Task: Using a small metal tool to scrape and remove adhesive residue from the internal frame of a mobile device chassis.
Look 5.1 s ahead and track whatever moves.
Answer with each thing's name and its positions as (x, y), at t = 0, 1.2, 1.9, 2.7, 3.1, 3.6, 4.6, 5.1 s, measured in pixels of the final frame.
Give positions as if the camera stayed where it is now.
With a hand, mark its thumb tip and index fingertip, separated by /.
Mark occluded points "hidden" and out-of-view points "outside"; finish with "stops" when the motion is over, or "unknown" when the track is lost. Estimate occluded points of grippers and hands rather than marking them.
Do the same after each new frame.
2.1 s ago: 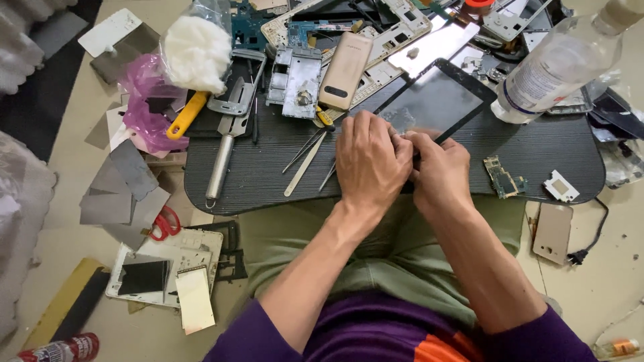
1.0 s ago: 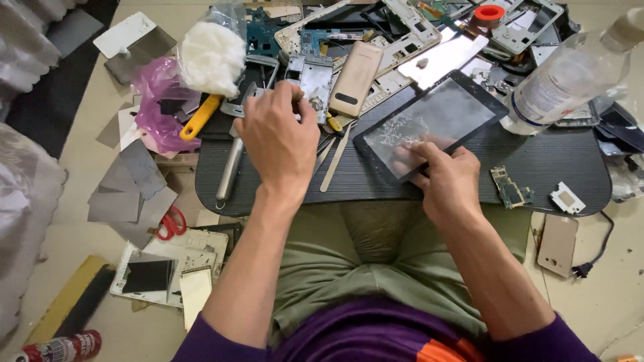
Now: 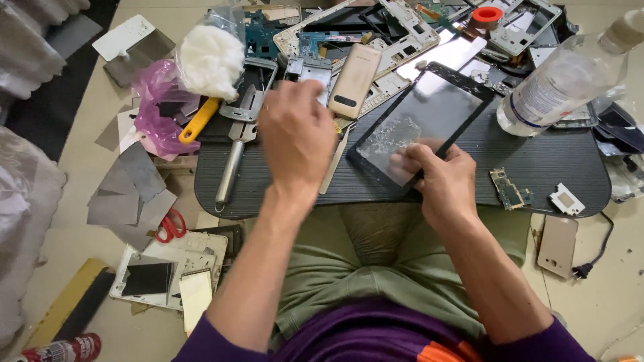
black-framed tablet touchscreen glass: (421, 129) (416, 124) (409, 124) (405, 132) (404, 131) (416, 130) (417, 124) (405, 124)
left hand: (314, 107)/(323, 95) (400, 140)/(393, 150) (389, 141)/(382, 148) (296, 98)/(300, 97) (287, 102)/(296, 95) (374, 140)/(382, 134) (397, 149)/(395, 146) (398, 146)/(389, 150)
right hand: (405, 147)/(411, 142) (419, 142)/(409, 148) (416, 140)/(406, 148) (402, 144)/(406, 143) (406, 146)/(410, 140) (405, 156)/(465, 120) (408, 160)/(433, 124) (419, 154)/(431, 126)

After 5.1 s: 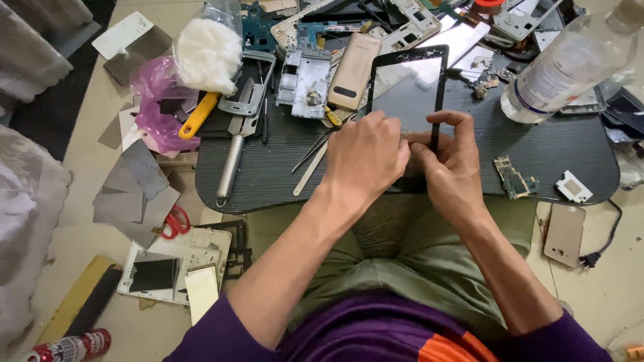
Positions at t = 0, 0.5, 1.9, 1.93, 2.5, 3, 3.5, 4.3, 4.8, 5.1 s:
black-framed tablet touchscreen glass: (404, 116) (402, 117) (420, 112) (417, 112) (423, 115) (412, 131) stops
dark pointed metal tweezers: (312, 151) (312, 151) hidden hidden (325, 142) (331, 142) (349, 143) (387, 145) (388, 141) (388, 138)
left hand: (397, 139)/(388, 143) (394, 142)/(388, 144) (340, 156)/(332, 142) (334, 156)/(328, 142) (317, 164)/(319, 151) (319, 151)/(317, 144) (391, 159)/(384, 163) (393, 148)/(384, 153) (388, 144)/(380, 147) (378, 135)/(370, 140)
right hand: (419, 146)/(431, 117) (418, 149)/(429, 118) (400, 147)/(428, 108) (401, 147)/(428, 107) (399, 145)/(422, 106) (398, 149)/(416, 107) (399, 152)/(418, 112) (397, 151)/(415, 113) (392, 152)/(411, 117) (392, 154)/(408, 117)

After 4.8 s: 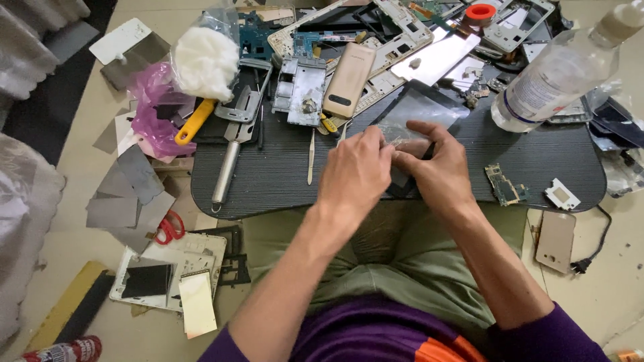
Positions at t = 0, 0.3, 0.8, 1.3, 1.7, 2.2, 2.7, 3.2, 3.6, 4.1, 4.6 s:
dark pointed metal tweezers: (387, 145) (387, 143) (383, 142) (371, 130) (378, 131) (404, 127) (348, 120) (275, 81) (271, 82) (342, 136) (335, 165)
left hand: (387, 149)/(379, 152) (377, 139)/(370, 145) (376, 139)/(372, 154) (364, 130)/(366, 147) (398, 143)/(379, 144) (397, 137)/(387, 141) (353, 119)/(349, 127) (271, 98)/(272, 105) (268, 104)/(266, 96) (365, 146)/(362, 162) (334, 180)/(332, 174)
right hand: (391, 157)/(409, 123) (391, 158)/(406, 122) (393, 158)/(410, 122) (385, 156)/(405, 121) (392, 152)/(412, 118) (391, 154)/(409, 121) (387, 157)/(408, 119) (392, 158)/(410, 120) (393, 159)/(409, 121) (393, 159)/(411, 122) (399, 151)/(424, 116)

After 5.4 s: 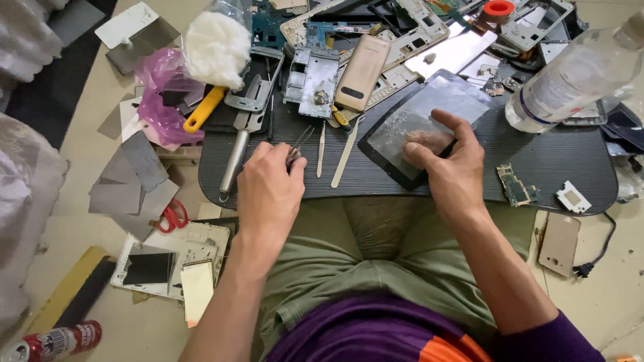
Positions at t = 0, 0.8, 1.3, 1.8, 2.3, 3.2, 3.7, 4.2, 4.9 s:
dark pointed metal tweezers: (297, 147) (296, 82) (372, 152) (390, 152) (397, 151) (392, 149) (397, 145) (369, 148) (395, 145)
left hand: (301, 161)/(295, 159) (302, 100)/(304, 96) (392, 146)/(384, 162) (394, 149)/(388, 160) (396, 152)/(390, 165) (392, 147)/(391, 158) (395, 145)/(392, 159) (385, 137)/(385, 150) (393, 145)/(391, 156)

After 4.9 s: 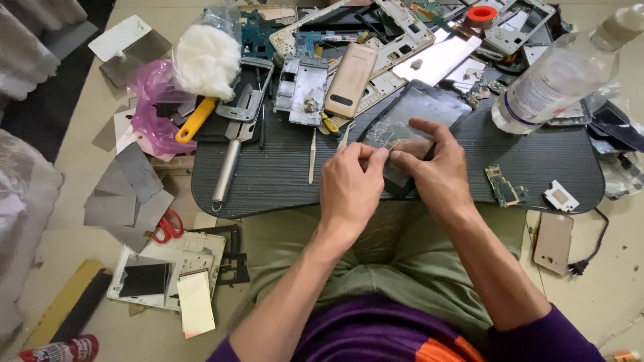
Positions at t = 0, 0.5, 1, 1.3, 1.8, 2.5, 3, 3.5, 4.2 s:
dark pointed metal tweezers: (384, 151) (387, 152) (387, 151) (380, 154) (389, 150) (366, 159) (386, 150) (365, 159) (384, 151)

